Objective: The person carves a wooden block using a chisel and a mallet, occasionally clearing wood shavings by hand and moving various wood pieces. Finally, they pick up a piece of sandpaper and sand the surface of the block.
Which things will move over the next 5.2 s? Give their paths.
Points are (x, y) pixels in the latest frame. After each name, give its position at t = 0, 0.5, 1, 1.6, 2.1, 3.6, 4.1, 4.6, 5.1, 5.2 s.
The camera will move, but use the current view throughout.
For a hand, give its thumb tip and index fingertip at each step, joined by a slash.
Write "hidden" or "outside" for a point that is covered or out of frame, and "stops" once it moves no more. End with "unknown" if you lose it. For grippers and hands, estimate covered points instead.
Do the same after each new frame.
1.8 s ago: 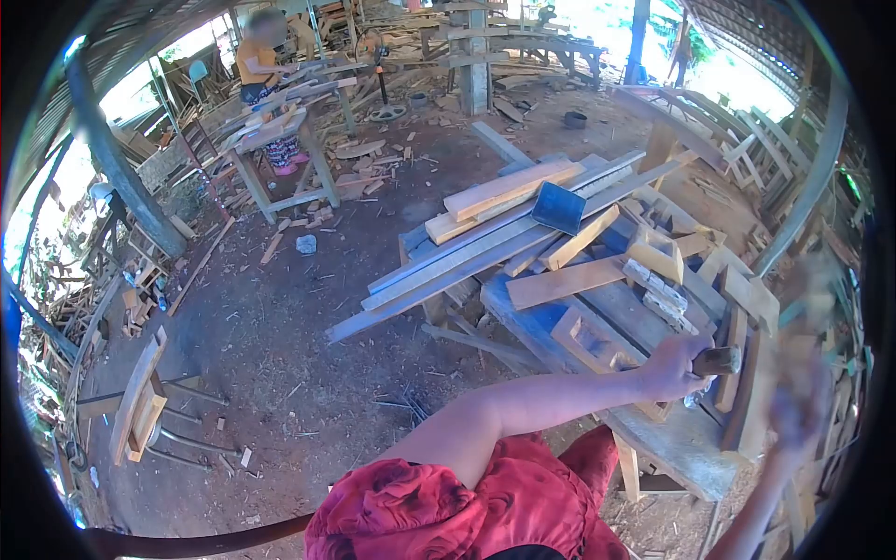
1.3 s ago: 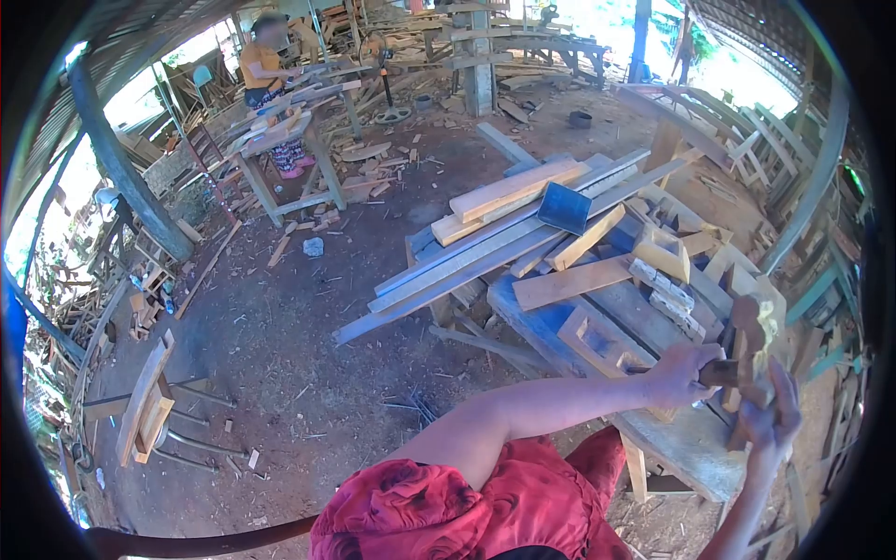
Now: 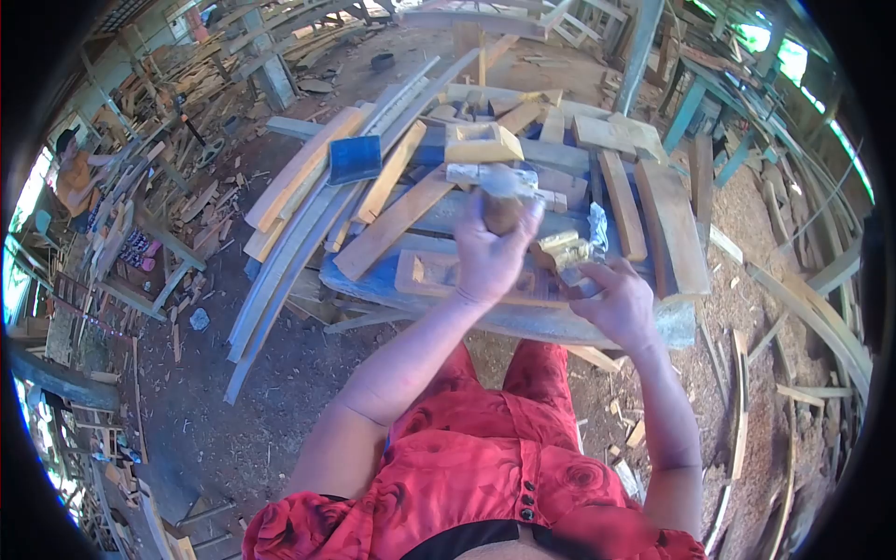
wooden-handled chisel: (501, 216) (559, 239) (567, 239) (408, 216) (474, 211) (457, 194) (549, 223) (572, 243) (423, 197) (419, 198)
carved wooden piece used as mallet: (564, 259) (577, 187) (685, 152) (569, 256) (567, 254) (572, 255) (661, 181) (745, 168) (608, 234) (604, 237)
left hand: (537, 207)/(521, 202) (579, 247)/(568, 227) (583, 254)/(568, 225) (430, 184)/(421, 196) (519, 201)/(500, 201) (499, 179)/(484, 179) (569, 226)/(554, 207) (586, 253)/(579, 232) (450, 173)/(438, 180) (452, 175)/(440, 180)
right hand: (588, 302)/(590, 269) (628, 258)/(621, 197) (710, 238)/(708, 175) (575, 300)/(585, 266) (573, 302)/(582, 262) (570, 302)/(584, 267) (666, 241)/(671, 197) (717, 263)/(734, 192) (605, 277)/(625, 248) (601, 284)/(618, 254)

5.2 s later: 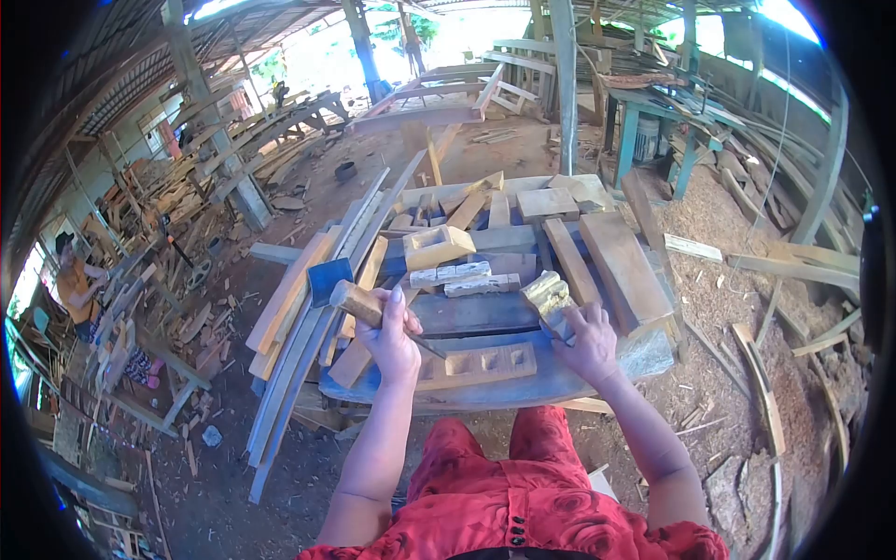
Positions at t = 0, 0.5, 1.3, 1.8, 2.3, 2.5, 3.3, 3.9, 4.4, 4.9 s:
wooden-handled chisel: (378, 315) (442, 309) (490, 321) (513, 331) (498, 326) (429, 302) (446, 308) (511, 324) (449, 317) (433, 384)
carved wooden piece used as mallet: (552, 302) (551, 306) (563, 297) (566, 275) (589, 279) (556, 314) (540, 337) (565, 268) (611, 239) (560, 304)
left hand: (398, 292)/(391, 298) (472, 296)/(459, 301) (513, 327)/(502, 307) (520, 341)/(512, 315) (515, 336)/(505, 314) (459, 298)/(448, 294) (474, 302)/(464, 298) (521, 326)/(506, 314) (476, 313)/(460, 301) (444, 389)/(435, 368)
right hand: (560, 343)/(567, 313) (552, 347)/(569, 312) (564, 333)/(578, 292) (571, 345)/(582, 270) (580, 353)/(592, 293) (558, 367)/(569, 318) (542, 380)/(549, 338) (570, 326)/(571, 268) (590, 306)/(595, 259) (574, 346)/(579, 305)

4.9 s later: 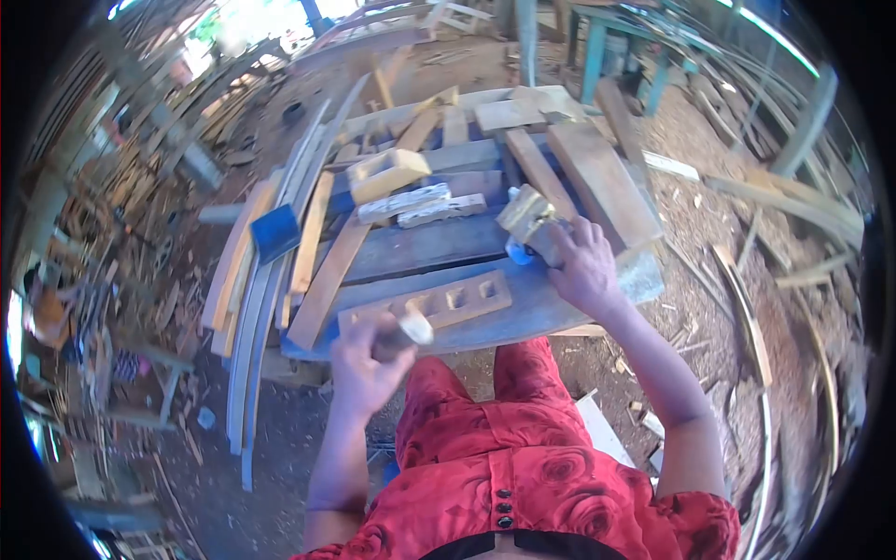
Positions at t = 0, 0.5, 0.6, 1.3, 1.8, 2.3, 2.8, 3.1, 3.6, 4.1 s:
wooden-handled chisel: (393, 340) (453, 389) (448, 389) (511, 285) stops
carved wooden piece used as mallet: (533, 225) (498, 181) (500, 183) (517, 190) stops
left hand: (407, 344)/(393, 321) (460, 403)/(460, 371) (456, 403)/(459, 370) (498, 439)/(516, 402) (479, 481)/(493, 449) (487, 488)/(500, 449) (486, 469)/(500, 422) (350, 491)/(333, 442) (422, 345)/(413, 312) (418, 334)/(401, 292)
right hand: (554, 275)/(556, 227) (500, 213)/(514, 190) (493, 241)/(505, 204) (524, 322)/(541, 300) (532, 309)/(543, 288) (532, 311)/(547, 290) (534, 312)/(547, 288) stops

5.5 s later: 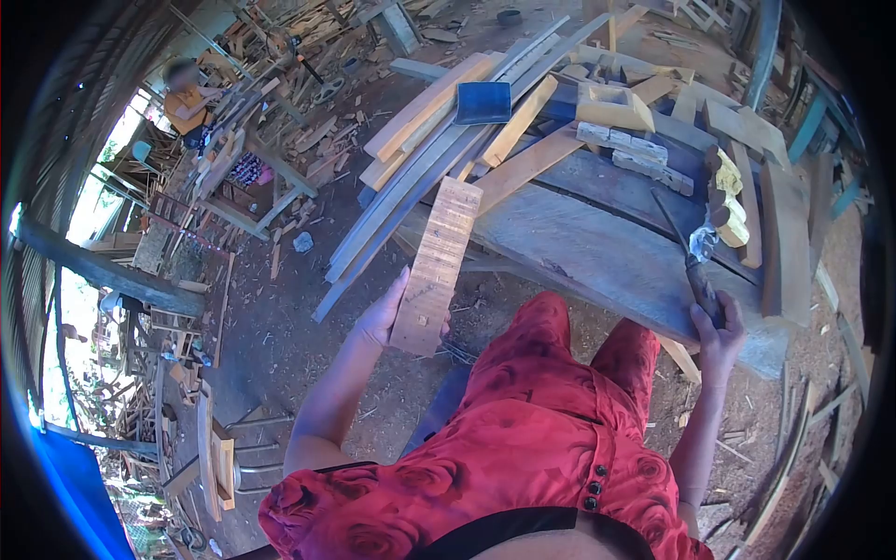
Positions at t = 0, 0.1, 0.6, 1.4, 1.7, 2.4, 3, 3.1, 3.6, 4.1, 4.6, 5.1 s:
wooden-handled chisel: (693, 266) (694, 266) (708, 256) (704, 260) (699, 264) (696, 264) (698, 264) (702, 265) (697, 237) (639, 179) (608, 142) (633, 171)
wooden block with square holes: (435, 267) (440, 259) (599, 252) (628, 244) (628, 242) (635, 246) (619, 240) (618, 240) (609, 228) (607, 227) stops
left hand: (404, 264)/(450, 292) (403, 256)/(453, 284) (559, 275)/(557, 210) (600, 262)/(614, 236) (599, 259)/(612, 231) (609, 260)/(624, 219) (603, 260)/(614, 215) (602, 257)/(610, 203) (599, 250)/(599, 181) (600, 248)/(602, 199) stops
right hand: (698, 308)/(712, 293) (699, 307)/(713, 293) (709, 305)/(719, 294) (706, 305)/(722, 292) (697, 307)/(729, 277) (730, 297)/(722, 288) (698, 305)/(718, 285) (707, 303)/(722, 284) (728, 273)/(729, 232) (638, 192)/(637, 169) (606, 159)/(608, 138) (633, 158)/(643, 147)

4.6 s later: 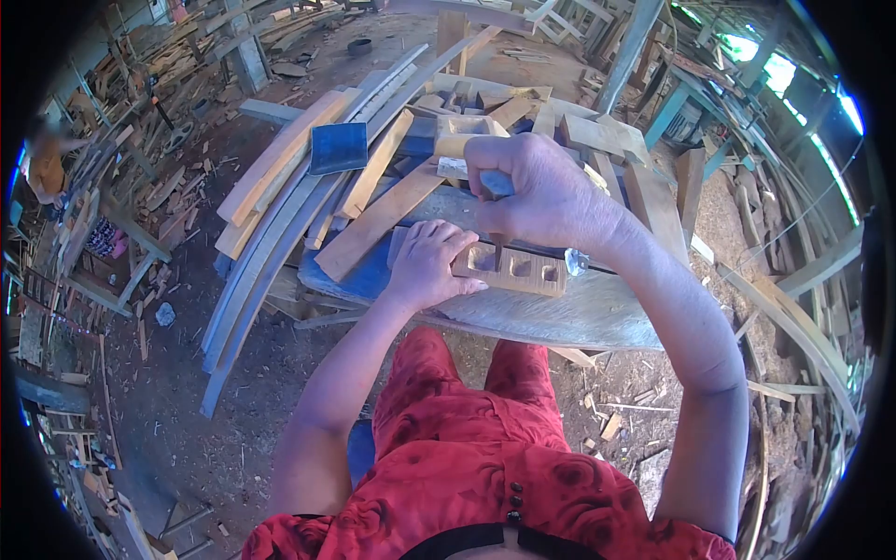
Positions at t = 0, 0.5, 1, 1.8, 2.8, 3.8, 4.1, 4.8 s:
wooden-handled chisel: (496, 193) (526, 221) (492, 201) (487, 190) (471, 207) (507, 205) (509, 204) (519, 205)
carved wooden piece used as mallet: (595, 179) (595, 179) (595, 179) (595, 179) (595, 179) (608, 194) (606, 191) (651, 13)
left hand: (479, 288)/(473, 239) (477, 287)/(471, 238) (479, 289)/(469, 240) (477, 284)/(470, 236) (512, 208)/(496, 185) (550, 214)/(533, 212) (550, 216)/(536, 215) (558, 217)/(544, 214)
right hand: (495, 212)/(495, 189) (524, 207)/(535, 196) (486, 214)/(483, 190) (483, 210)/(480, 185) (433, 217)/(462, 181) (601, 215)/(619, 208) (606, 210)/(626, 200) (750, 129)/(713, 21)

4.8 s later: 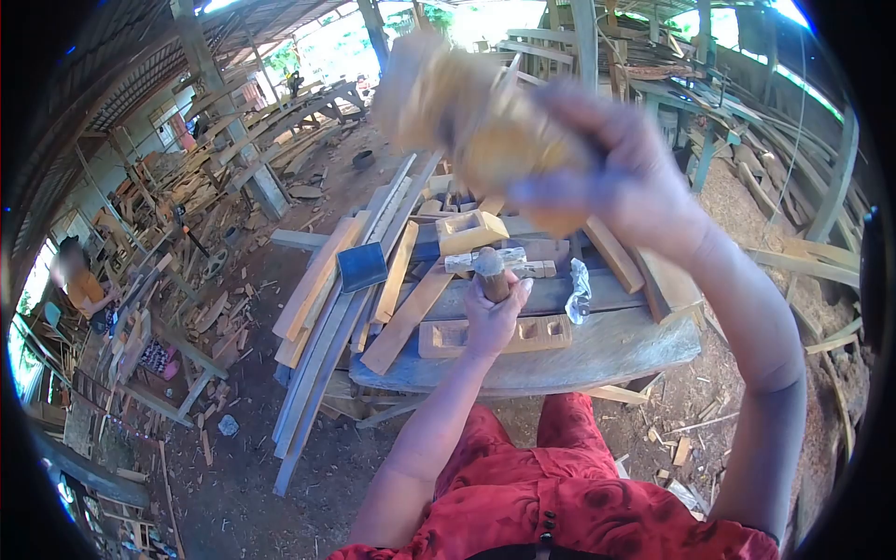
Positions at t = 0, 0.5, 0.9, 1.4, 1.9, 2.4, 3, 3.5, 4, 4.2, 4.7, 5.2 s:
wooden-handled chisel: (494, 283) (498, 292) (499, 288) (472, 288) (444, 288) (467, 276) (484, 279) (486, 282) (508, 281) (494, 285) (452, 312) (587, 331)
carved wooden piece used as mallet: (483, 133) (483, 241) (496, 230) (544, 254) (553, 308) (551, 291) (451, 184) (489, 216) (517, 157) (536, 225) (572, 271) (598, 271)
left hand: (527, 282)/(515, 284) (528, 286)/(519, 292) (528, 286)/(521, 284) (505, 283)/(489, 280) (469, 267)/(462, 271) (500, 267)/(488, 271) (516, 272)/(508, 282) (516, 274)/(504, 281) (532, 283)/(524, 278) (522, 278)/(514, 279) (480, 295)/(469, 299) (584, 341)/(575, 317)
right hand: (523, 198)/(505, 121) (512, 271)/(511, 227) (536, 257)/(531, 217) (561, 285)/(563, 242) (557, 331)/(575, 317) (557, 305)/(569, 287) (479, 198)/(485, 185) (528, 248)/(529, 205) (544, 226)/(531, 179) (566, 261)/(557, 218) (569, 271)/(577, 267) (586, 363)/(592, 306)

